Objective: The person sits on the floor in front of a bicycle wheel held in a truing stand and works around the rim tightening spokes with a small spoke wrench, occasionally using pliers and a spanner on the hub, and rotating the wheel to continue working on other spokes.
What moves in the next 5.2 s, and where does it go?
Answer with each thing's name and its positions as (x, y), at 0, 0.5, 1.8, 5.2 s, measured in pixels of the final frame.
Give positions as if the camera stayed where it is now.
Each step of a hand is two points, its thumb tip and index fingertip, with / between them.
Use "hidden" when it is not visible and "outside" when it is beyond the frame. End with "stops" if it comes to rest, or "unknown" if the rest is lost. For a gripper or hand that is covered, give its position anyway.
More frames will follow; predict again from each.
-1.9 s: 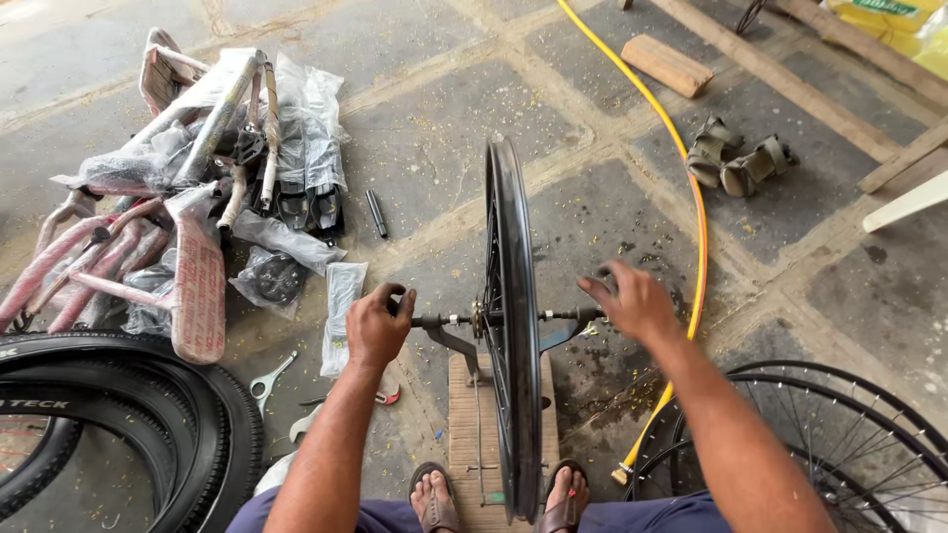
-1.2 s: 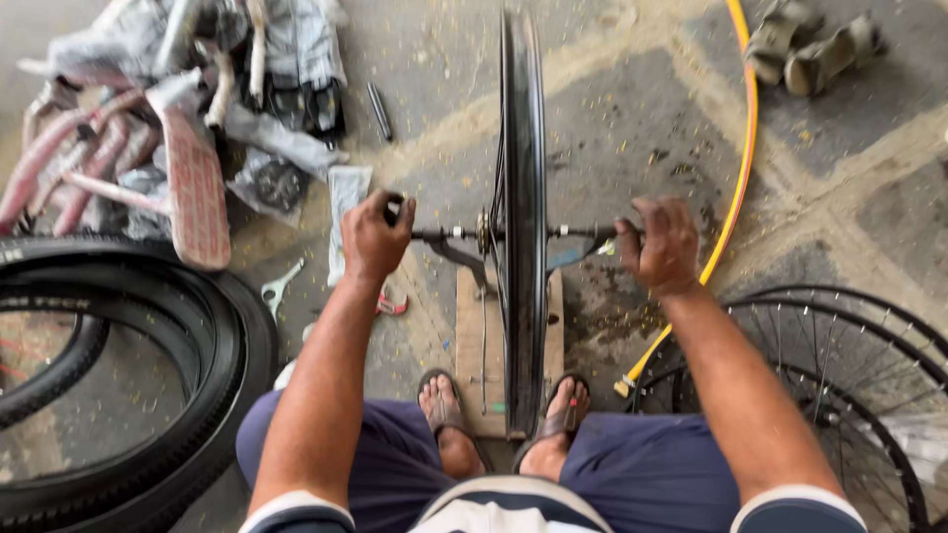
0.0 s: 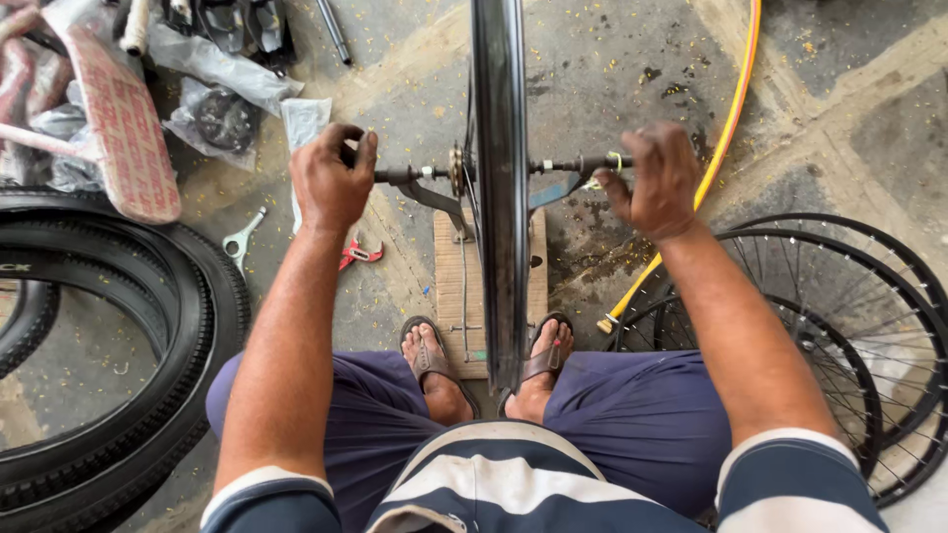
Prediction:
black spoked bicycle wheel: (499, 170) (499, 170) (486, 181) outside
truing stand clamp screw with round knob: (640, 160) (640, 172) (697, 197) (925, 270)
left hand: (373, 133)/(360, 135) (369, 147)/(354, 148) (519, 106)/(514, 82) unknown
right hand: (591, 155)/(623, 115) (634, 164)/(646, 132) (703, 176)/(684, 157) outside

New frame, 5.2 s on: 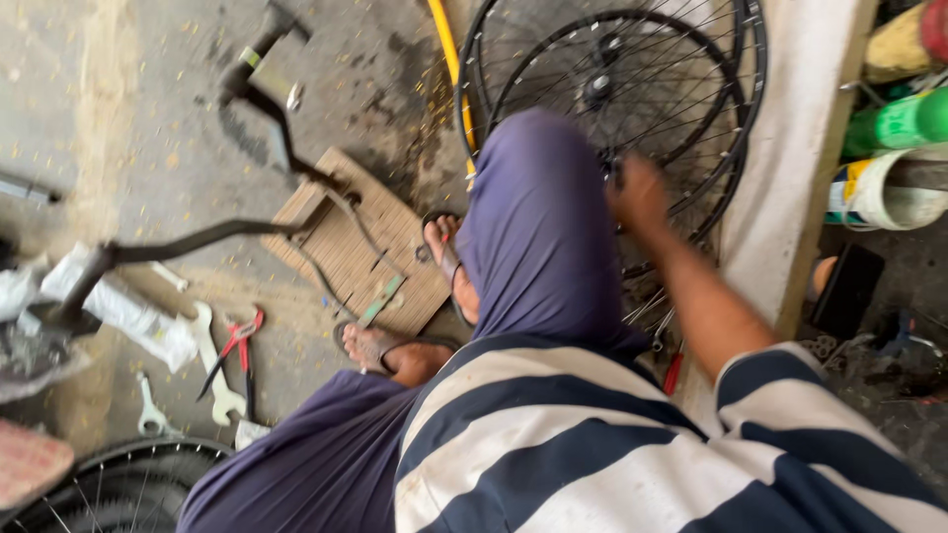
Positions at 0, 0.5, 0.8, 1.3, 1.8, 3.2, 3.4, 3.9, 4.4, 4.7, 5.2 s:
black spoked bicycle wheel with sprocket: (615, 126) (628, 76) (618, 57) outside outside (165, 80) (159, 74) (136, 69) (88, 62) (75, 41) (36, 31)
truing stand clamp screw with round knob: (284, 22) (284, 22) (284, 22) (284, 22) (284, 22) (284, 22) (284, 22) (284, 22) (284, 22) (284, 22) outside
right hand: (607, 176)/(626, 148) (583, 140)/(636, 83) (582, 104)/(644, 21) outside outside (213, 105)/(221, 105) (211, 100)/(215, 103) (205, 96)/(214, 79) (199, 117)/(185, 99) (219, 92)/(212, 88) outside

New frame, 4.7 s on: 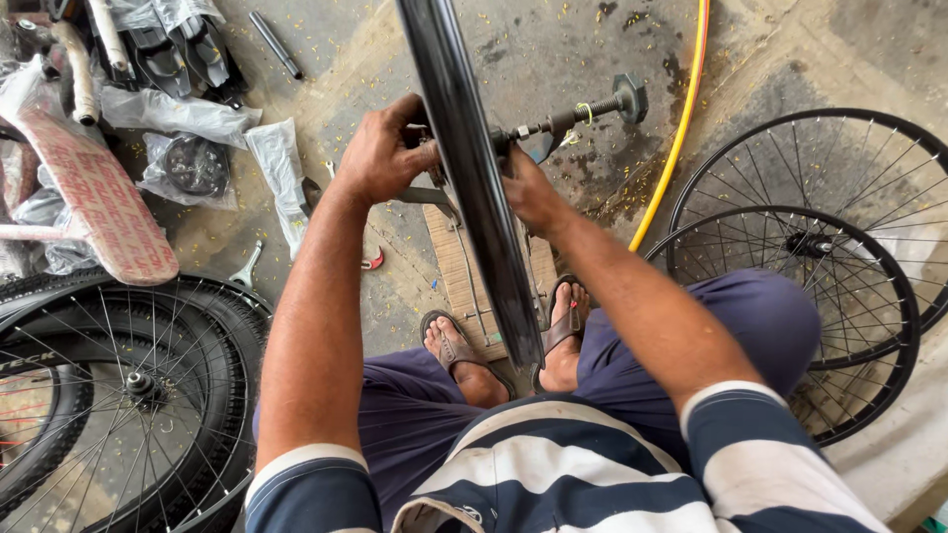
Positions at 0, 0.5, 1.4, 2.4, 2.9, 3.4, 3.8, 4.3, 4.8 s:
black spoked bicycle wheel with sprocket: (467, 151) (474, 165) (478, 160) (482, 172) stops
truing stand clamp screw with round knob: (628, 99) (633, 99) (631, 98) (644, 90) (650, 86) (644, 97) (646, 99) (606, 107) (613, 119)
left hand: (452, 144)/(434, 117) (451, 143)/(438, 112) (455, 146)/(432, 118) (384, 148)/(348, 137) (387, 146)/(354, 137) (386, 154)/(352, 147) (381, 152)/(348, 147) (375, 168)/(338, 153) (376, 168)/(341, 157)
right hand: (483, 164)/(476, 150) (640, 94)/(625, 73) (645, 88)/(642, 82) (625, 78)/(642, 53) (612, 64)/(626, 51) (600, 71)/(619, 54) (618, 84)/(625, 61) (562, 106)/(604, 98) (568, 103)/(602, 83)

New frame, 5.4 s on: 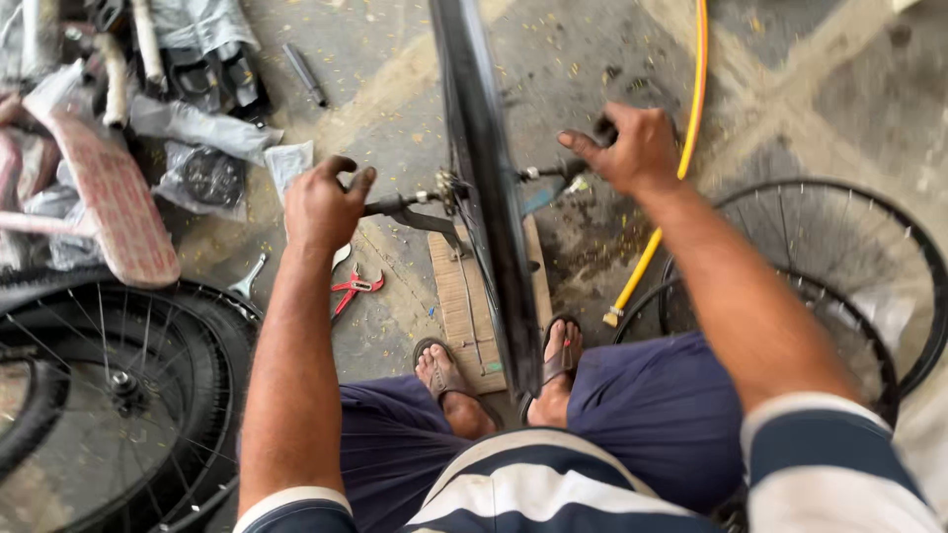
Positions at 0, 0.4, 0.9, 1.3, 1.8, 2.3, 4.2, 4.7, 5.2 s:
black spoked bicycle wheel with sprocket: (486, 185) (486, 185) (486, 185) (486, 185) (486, 185) (523, 204) hidden (562, 259) (557, 225)
truing stand clamp screw with round knob: (609, 141) (616, 140) (625, 139) (616, 150) (665, 164) stops
left hand: (373, 172)/(350, 166) (379, 169)/(357, 167) (385, 174)/(360, 168) (416, 195)/(394, 183) (449, 203)/(417, 160) (441, 193)/(422, 158) (549, 451)/(530, 408) (553, 422)/(549, 407) (541, 420)/(541, 393)
right hand: (560, 143)/(605, 128) (581, 133)/(605, 119) (599, 128)/(618, 120) (591, 126)/(607, 115) (567, 191)/(561, 153) (551, 201)/(559, 145) unknown

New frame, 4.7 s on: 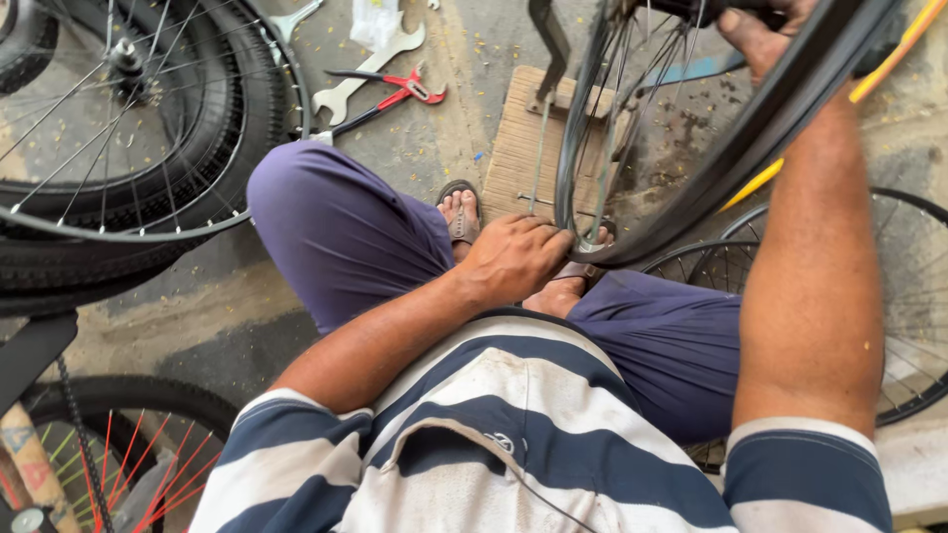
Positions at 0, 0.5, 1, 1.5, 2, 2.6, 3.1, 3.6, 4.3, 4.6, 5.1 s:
black spoked bicycle wheel with sprocket: (689, 67) (694, 34) (634, 72) (517, 92) (508, 150) outside stops
left hand: (558, 258)/(561, 243) (542, 257)/(556, 231) (482, 243)/(498, 210) (413, 188)/(427, 185) (421, 221)/(436, 205) (399, 221)/(421, 209) (408, 219)/(428, 211) (406, 217)/(424, 209) (419, 272)/(415, 256) (451, 289)/(448, 271) (450, 293)/(446, 277)
right hand: (728, 24)/outside (709, 38)/(736, 22) (755, 135)/(786, 99) (606, 388)/(609, 389) (514, 414)/(522, 414) (533, 408)/(543, 405) (535, 419)/(552, 410) outside (506, 372)/(513, 356) (498, 377)/(512, 366) (519, 426)/(527, 428)

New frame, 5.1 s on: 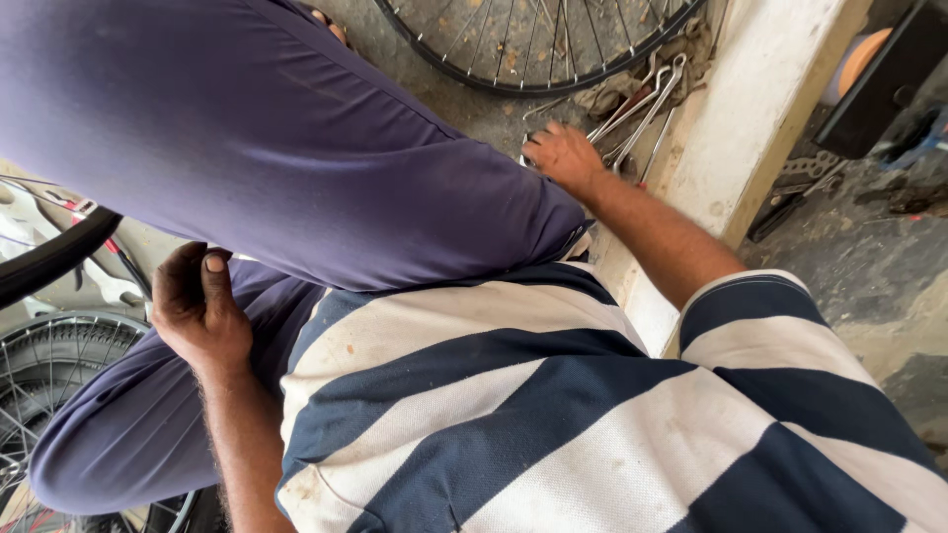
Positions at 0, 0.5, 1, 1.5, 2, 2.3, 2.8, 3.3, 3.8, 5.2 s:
red-handled pliers: hidden hidden hidden (260, 192) outside outside outside outside outside outside
steel open-ended spanner: hidden (534, 143) (582, 78) outside outside outside outside outside outside outside
left hand: (211, 254)/(201, 247) (220, 261)/(206, 249) (205, 276)/(196, 262) (323, 371)/(244, 208) outside outside outside outside outside outside
right hand: (525, 170)/(536, 159) (508, 158)/(537, 145) (583, 62)/(602, 48) (313, 21)/outside unknown

